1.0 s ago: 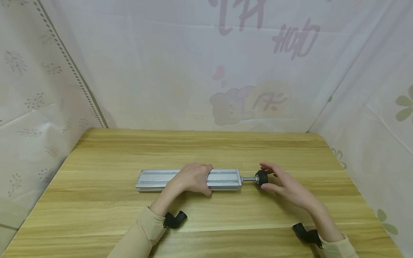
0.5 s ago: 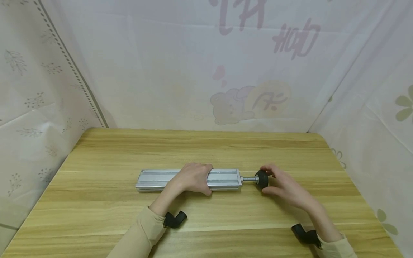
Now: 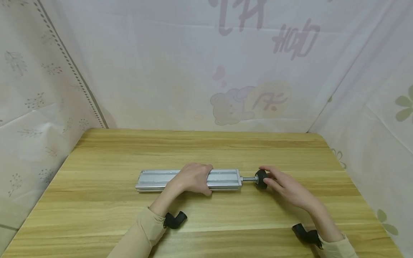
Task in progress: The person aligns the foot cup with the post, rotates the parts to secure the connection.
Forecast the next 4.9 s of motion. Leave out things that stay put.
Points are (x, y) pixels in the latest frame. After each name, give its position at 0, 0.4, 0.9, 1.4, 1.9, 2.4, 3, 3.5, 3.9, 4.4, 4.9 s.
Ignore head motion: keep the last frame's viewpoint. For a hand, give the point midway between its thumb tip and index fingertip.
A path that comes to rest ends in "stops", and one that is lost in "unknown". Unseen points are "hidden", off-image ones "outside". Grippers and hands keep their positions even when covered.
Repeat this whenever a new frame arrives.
right hand: (258, 173) (257, 182) (257, 178) (257, 174) (258, 181) (259, 173) (257, 182) (257, 174) (255, 180) (255, 179) (256, 175)

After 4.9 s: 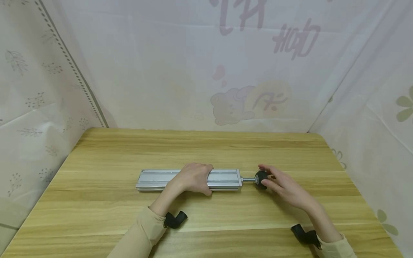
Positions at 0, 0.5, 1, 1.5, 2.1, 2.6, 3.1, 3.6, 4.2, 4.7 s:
left hand: (203, 187) (203, 187) (204, 187) (203, 187) (206, 187) (210, 185) stops

